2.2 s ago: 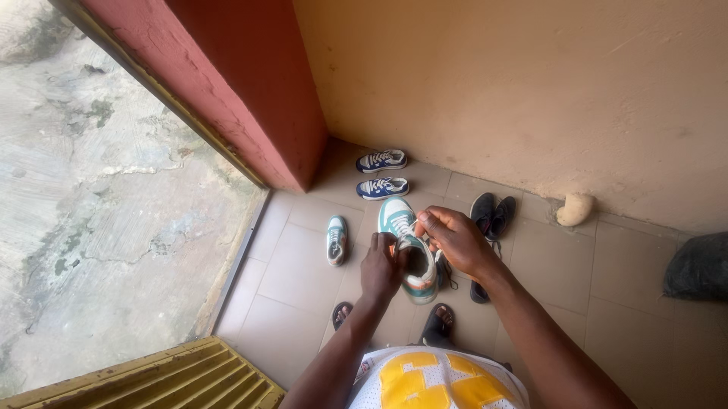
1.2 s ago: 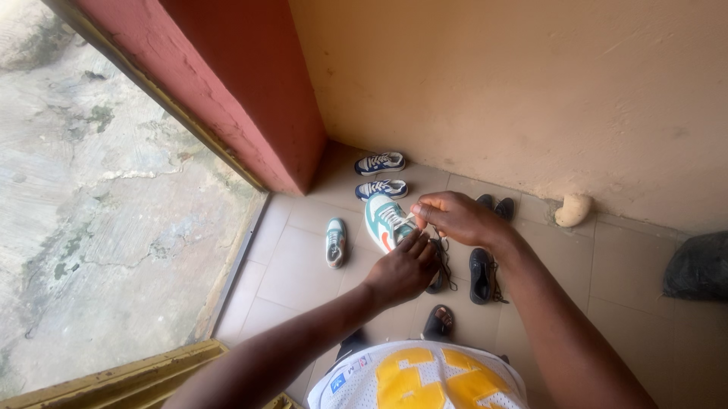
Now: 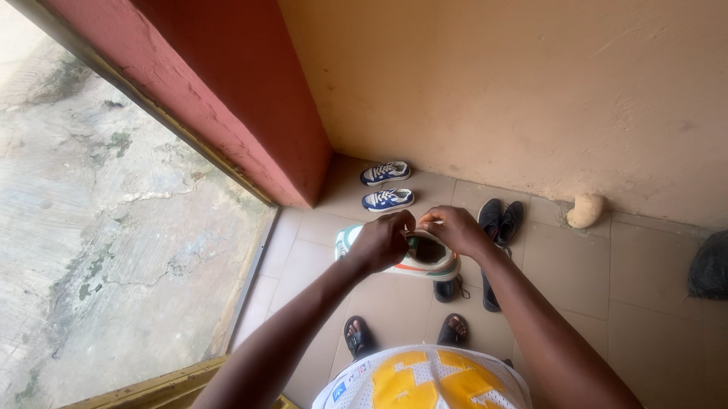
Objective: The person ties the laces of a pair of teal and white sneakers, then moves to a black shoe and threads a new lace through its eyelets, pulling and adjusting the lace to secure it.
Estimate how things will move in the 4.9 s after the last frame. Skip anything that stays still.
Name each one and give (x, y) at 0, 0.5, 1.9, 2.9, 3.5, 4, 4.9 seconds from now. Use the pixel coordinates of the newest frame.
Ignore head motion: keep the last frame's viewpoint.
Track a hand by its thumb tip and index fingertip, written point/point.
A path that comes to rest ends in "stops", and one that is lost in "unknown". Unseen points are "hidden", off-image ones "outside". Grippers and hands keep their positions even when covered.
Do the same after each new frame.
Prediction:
teal and white sneaker: (407, 252) (389, 210) (384, 227) (397, 232) (387, 236) (387, 235) (390, 229)
left hand: (404, 239)/(408, 231) (402, 230)/(404, 213) (382, 220)/(378, 206) (376, 188)/(371, 182) (364, 220)/(380, 227) (365, 223)/(381, 227) (368, 218)/(386, 221)
right hand: (426, 226)/(425, 226) (411, 247)/(402, 242) (412, 217)/(410, 209) (419, 217)/(421, 210) (426, 239)/(419, 215) (423, 260)/(426, 260) (418, 250)/(422, 237)

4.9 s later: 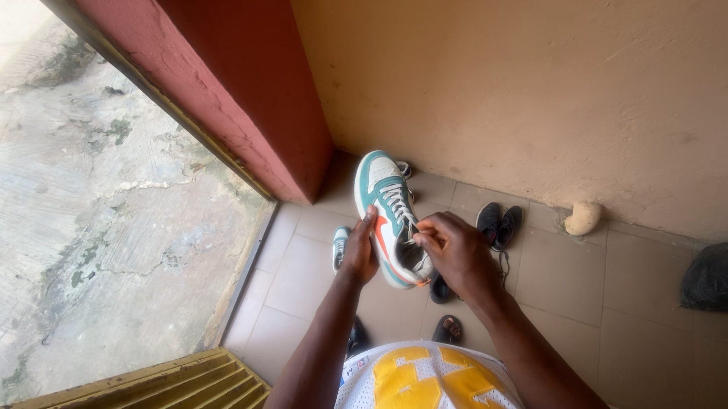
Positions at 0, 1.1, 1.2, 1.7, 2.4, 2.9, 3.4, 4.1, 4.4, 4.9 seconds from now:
teal and white sneaker: (390, 219) (392, 220) (399, 225) (400, 205) (378, 209) (364, 214) (351, 216) (330, 234) (329, 234) (341, 222)
teal and white sneaker: (340, 247) (340, 247) (340, 247) (340, 247) (340, 247) (340, 247) (340, 247) (353, 227) (352, 233) (363, 224)
left hand: (369, 208)/(386, 212) (375, 204)/(372, 203) (386, 208)/(359, 199) (401, 242)/(366, 193) (385, 240)/(351, 200) (355, 239)/(341, 211) (349, 239)/(339, 222) (329, 246)/(323, 239) (329, 250)/(324, 240) (339, 233)/(336, 227)
right hand: (418, 240)/(423, 227) (414, 229)/(419, 221) (422, 228)/(425, 221) (424, 233)/(430, 217) (395, 232)/(400, 202) (372, 232)/(383, 212) (358, 230)/(365, 216) (351, 237)/(364, 235) (358, 242)/(359, 240) (369, 241)/(370, 236)

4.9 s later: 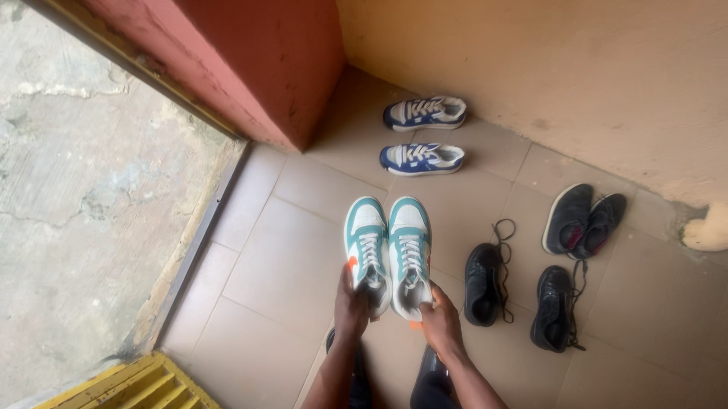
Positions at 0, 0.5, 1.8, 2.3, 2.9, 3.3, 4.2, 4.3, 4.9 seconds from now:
teal and white sneaker: (367, 254) (424, 279) (346, 241) (328, 220) (328, 226) stops
teal and white sneaker: (409, 256) (475, 288) (391, 244) (366, 224) (357, 231) stops
unlaced black leather shoe: (482, 284) (482, 284) (482, 284) (482, 284) (482, 284) (482, 284) (515, 283) (514, 285) (510, 330)
left hand: (363, 286)/(355, 262) (431, 333)/(409, 291) (336, 275)/(331, 260) (316, 241)/(315, 230) (365, 250)/(357, 229) (461, 282)/(458, 270) (512, 334)/(510, 315) (502, 341)/(507, 324) (521, 366)/(483, 332)
right hand: (425, 305)/(424, 285) (497, 359)/(501, 324) (399, 286)/(408, 265) (369, 252)/(379, 238) (377, 268)/(384, 253) (465, 287)/(457, 275) (520, 324)/(525, 302) (521, 321)/(522, 300) (552, 386)/(542, 358)

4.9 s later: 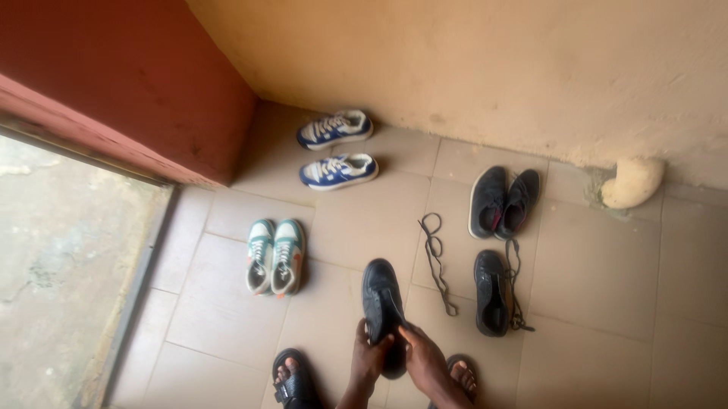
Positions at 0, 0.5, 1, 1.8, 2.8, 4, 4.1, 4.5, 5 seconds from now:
unlaced black leather shoe: (383, 311) (382, 336) (386, 351) (378, 380) outside outside outside outside outside
left hand: (389, 337)/(366, 319) (381, 379)/(345, 338) (375, 394)/(349, 352) outside/(330, 377) outside outside/(291, 384) outside/(329, 392) outside/(291, 392) outside/(330, 408)
right hand: (410, 347)/(404, 327) (394, 388)/(418, 349) (413, 401)/(415, 348) outside/(413, 384) outside outside/(431, 408) outside/(443, 375) outside/(449, 357) outside/(458, 369)

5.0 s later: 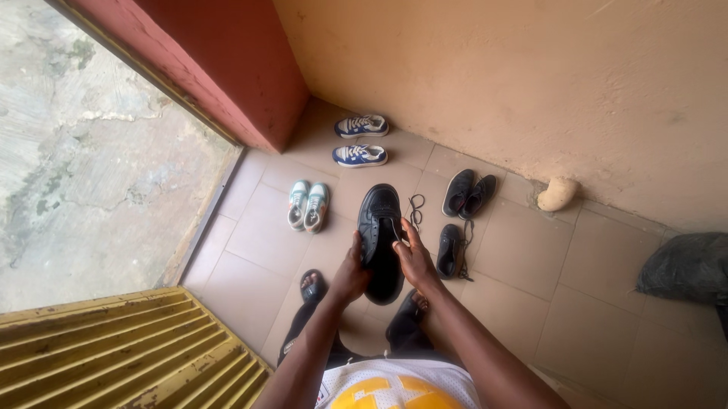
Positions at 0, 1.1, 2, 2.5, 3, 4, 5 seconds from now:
unlaced black leather shoe: (381, 242) (367, 249) (369, 240) (363, 249) stops
black shoelace: (416, 214) (416, 214) (395, 221) (366, 237) (367, 235) (375, 238) (371, 231)
left hand: (370, 269)/(353, 228) (356, 258)/(353, 247) (365, 247)/(362, 239) (383, 235)/(388, 222) (362, 220)/(360, 220) (385, 239)/(391, 228) (380, 222)/(379, 223)
right hand: (397, 241)/(407, 217) (389, 251)/(394, 246) (410, 240)/(414, 237) (391, 236)/(392, 237) (411, 232)/(412, 237) (396, 223)/(394, 212) (392, 217)/(389, 220)

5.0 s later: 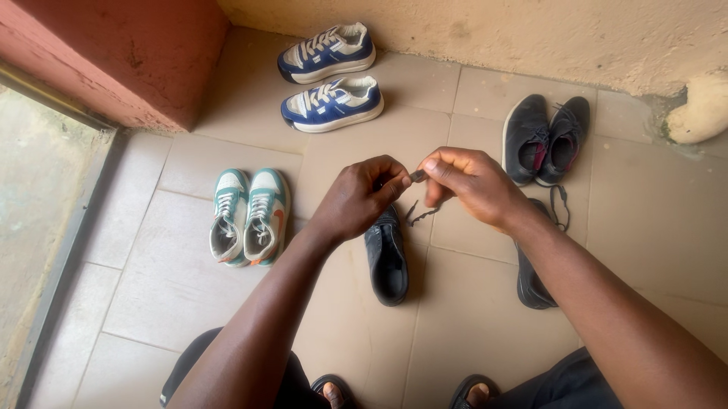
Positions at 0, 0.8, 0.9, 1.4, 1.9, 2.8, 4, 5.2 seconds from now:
black shoelace: (416, 182) (417, 184) (419, 200) (420, 211) (414, 194) (412, 165) (420, 182) (199, 190)
left hand: (407, 180)/(402, 185) (406, 178)/(411, 151) (407, 182)/(406, 175) (411, 197)/(404, 209) (401, 193)/(398, 201) (283, 199)/(286, 206) (398, 179)/(397, 187) (126, 143)/(137, 141)
right hand: (432, 162)/(421, 177) (425, 172)/(419, 180) (418, 175)/(413, 185) (420, 184)/(405, 186) (429, 180)/(426, 194) (536, 124)/(534, 136) (440, 183)/(442, 195) (531, 204)/(533, 206)

